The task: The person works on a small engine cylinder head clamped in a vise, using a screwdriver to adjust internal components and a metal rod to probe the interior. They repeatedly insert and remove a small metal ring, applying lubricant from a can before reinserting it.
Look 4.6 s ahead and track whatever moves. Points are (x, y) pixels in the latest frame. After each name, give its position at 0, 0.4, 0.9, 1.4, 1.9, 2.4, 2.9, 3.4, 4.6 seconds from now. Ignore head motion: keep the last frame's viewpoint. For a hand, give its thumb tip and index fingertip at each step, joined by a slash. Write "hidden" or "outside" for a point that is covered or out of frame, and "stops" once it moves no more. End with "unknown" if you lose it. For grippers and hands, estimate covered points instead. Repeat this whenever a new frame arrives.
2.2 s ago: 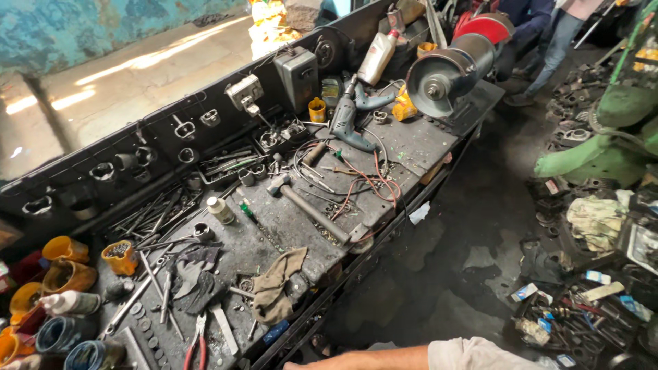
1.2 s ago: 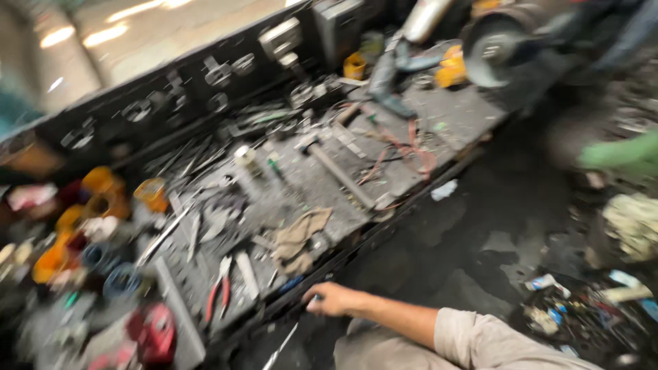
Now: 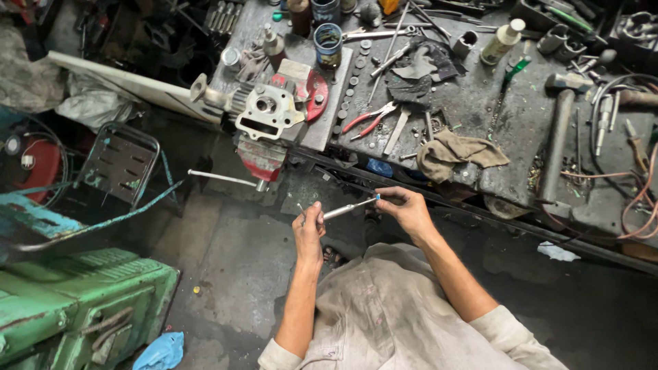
metal T-handle tool with sliding crossbar: (337, 212) (332, 221) (331, 217) (338, 223) (341, 221) (341, 226) (349, 227) (352, 228) (337, 233)
small blue metal cutter ring: (377, 197) (358, 218) (356, 216) (366, 222) (369, 218) (368, 223) (375, 225) (376, 225) (359, 230)
left hand: (317, 204)/(320, 221) (313, 204)/(312, 222) (308, 200)/(309, 218) (317, 206)/(316, 224) (317, 207)/(318, 225) (317, 212)/(317, 231) (326, 212)/(326, 231) (328, 212)/(328, 230) (313, 217)/(309, 236)
right hand: (377, 207)/(374, 196) (366, 228)/(358, 216) (364, 225)/(358, 217) (372, 216)/(370, 218) (380, 198)/(369, 200) (381, 201)/(367, 207) (386, 207)/(369, 211) (388, 208)/(373, 211) (373, 215)/(360, 217)

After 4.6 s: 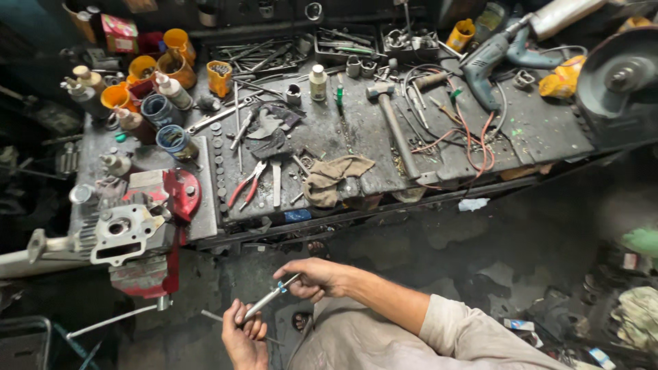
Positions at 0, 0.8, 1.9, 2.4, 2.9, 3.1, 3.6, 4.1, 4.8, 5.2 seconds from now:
metal T-handle tool with sliding crossbar: (262, 302) (282, 305) (219, 233) (199, 212) (175, 208) (184, 192) (171, 217) (162, 218) (177, 222) (151, 215)
small blue metal cutter ring: (282, 287) (296, 304) (197, 197) (166, 197) (144, 197) (147, 197) (139, 224) (143, 227) (158, 229) (124, 229)
left hand: (233, 301)/(238, 322) (264, 266)/(263, 282) (235, 234)/(199, 217) (250, 238)/(207, 224) (148, 270)/(124, 249) (113, 278)/(90, 276) (133, 251)/(124, 237) (137, 253)/(133, 238) (146, 252)/(130, 243) (134, 248)/(122, 243)
right hand: (285, 267)/(277, 275) (305, 287)/(296, 281) (270, 219)/(228, 217) (226, 216)/(186, 216) (186, 201)/(160, 210) (188, 207)/(164, 190) (181, 227)/(138, 216) (174, 216)/(158, 227) (188, 232)/(170, 235) (142, 195)/(146, 212)

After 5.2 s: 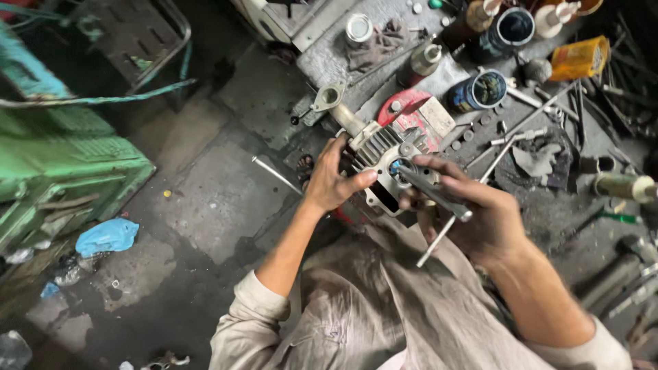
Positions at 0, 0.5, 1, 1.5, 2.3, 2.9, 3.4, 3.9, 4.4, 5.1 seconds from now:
metal T-handle tool with sliding crossbar: (434, 192) (435, 195) (428, 190) (456, 206) (419, 189) (431, 205) (447, 220) (428, 196) (450, 226) (438, 222)
small blue metal cutter ring: (397, 166) (404, 179) (402, 169) (410, 176) (398, 166) (401, 171) (410, 188) (394, 169) (421, 190) (412, 185)
left hand: (374, 176)/(357, 137) (437, 238)/(416, 244) (388, 268)/(368, 221) (566, 141)/(531, 125) (427, 264)/(409, 243) (402, 290)/(384, 249) (558, 160)/(523, 150) (431, 250)/(405, 250) (394, 289)/(386, 224) (473, 210)/(417, 209)
right hand: (459, 179)/(425, 173) (476, 220)/(454, 177) (460, 216)/(453, 182) (452, 188)/(426, 200) (470, 203)/(421, 165) (447, 229)/(436, 174) (449, 213)/(430, 211) (495, 233)/(485, 186) (468, 232)/(466, 206) (532, 194)/(531, 164)

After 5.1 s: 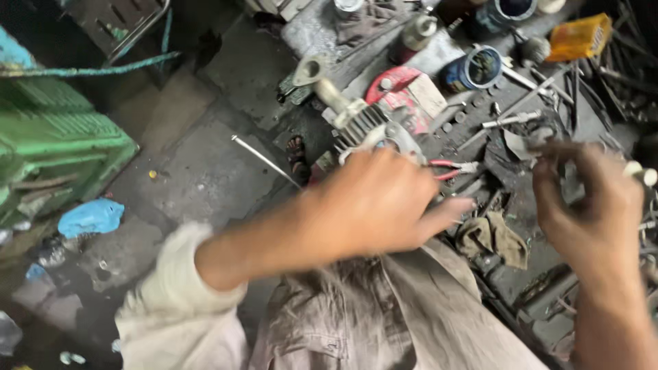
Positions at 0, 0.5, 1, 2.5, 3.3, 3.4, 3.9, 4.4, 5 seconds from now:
metal T-handle tool with sliding crossbar: (426, 206) (417, 202) (451, 199) (420, 183) (406, 162) (417, 177) (425, 205) (443, 194) (408, 187)
small blue metal cutter ring: (401, 168) (394, 164) (405, 165) (392, 152) (384, 146) (383, 149) (398, 168) (398, 161) (386, 154)
left hand: (462, 194)/(404, 193) (385, 270)/(367, 230) (542, 167)/(513, 151) (407, 272)/(377, 228) (455, 217)/(391, 212) (425, 233)/(389, 230) (382, 276)/(370, 209) (559, 152)/(531, 139) (383, 266)/(369, 242)
right hand: (525, 178)/(525, 147) (442, 209)/(426, 166) (455, 191)/(424, 192) (443, 202)/(434, 155) (529, 204)/(554, 148) (507, 222)/(507, 172) (442, 222)/(433, 172) (455, 190)/(417, 186) (441, 200)/(422, 153)

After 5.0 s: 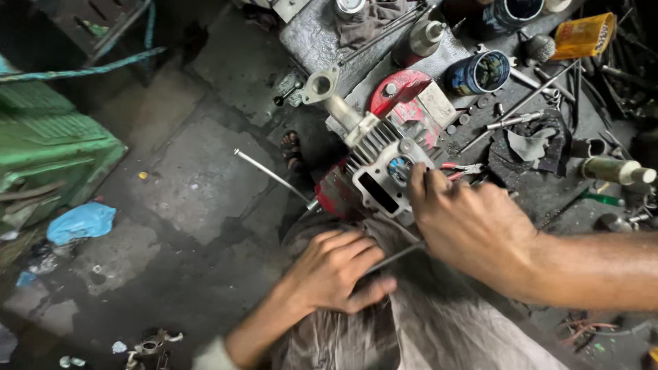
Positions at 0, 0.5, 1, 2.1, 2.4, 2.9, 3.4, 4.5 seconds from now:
metal T-handle tool with sliding crossbar: (419, 200) (461, 216) (435, 194) (443, 200) (427, 192) (452, 239) (440, 200) (462, 213)
small blue metal cutter ring: (397, 166) (422, 182) (396, 165) (401, 168) (393, 164) (395, 166) (397, 167) (414, 179)
left hand: (398, 283)/(381, 257) (563, 146)/(538, 146) (466, 239)/(405, 250) (567, 159)/(494, 141) (401, 277)/(362, 279) (405, 254)/(426, 184) (561, 151)/(477, 136) (554, 179)/(529, 162)
right hand: (452, 212)/(433, 164) (453, 196)/(440, 189) (531, 223)/(531, 194) (503, 212)/(471, 209) (489, 230)/(460, 181) (452, 231)/(450, 205) (498, 212)/(463, 211) (473, 203)/(434, 199)

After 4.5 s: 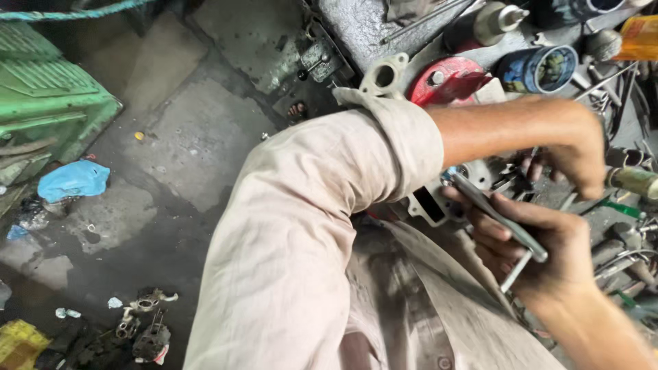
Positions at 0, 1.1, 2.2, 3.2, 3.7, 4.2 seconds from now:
metal T-handle tool with sliding crossbar: (499, 218) (498, 213) (482, 218) (465, 199) (498, 200) (510, 217)
small blue metal cutter ring: (450, 176) (463, 184) (453, 176) (441, 162) (450, 170) (461, 180)
left hand: (601, 192)/(571, 169) (608, 160)/(604, 107) (447, 311)/(440, 251) (424, 272)/(399, 257) (616, 166)/(601, 136) (632, 118)/(622, 86)
right hand: (525, 215)/(478, 204) (499, 225)/(493, 223) (498, 236)/(494, 193) (499, 222)/(488, 171) (509, 201)/(504, 211) (629, 330)/(563, 227)

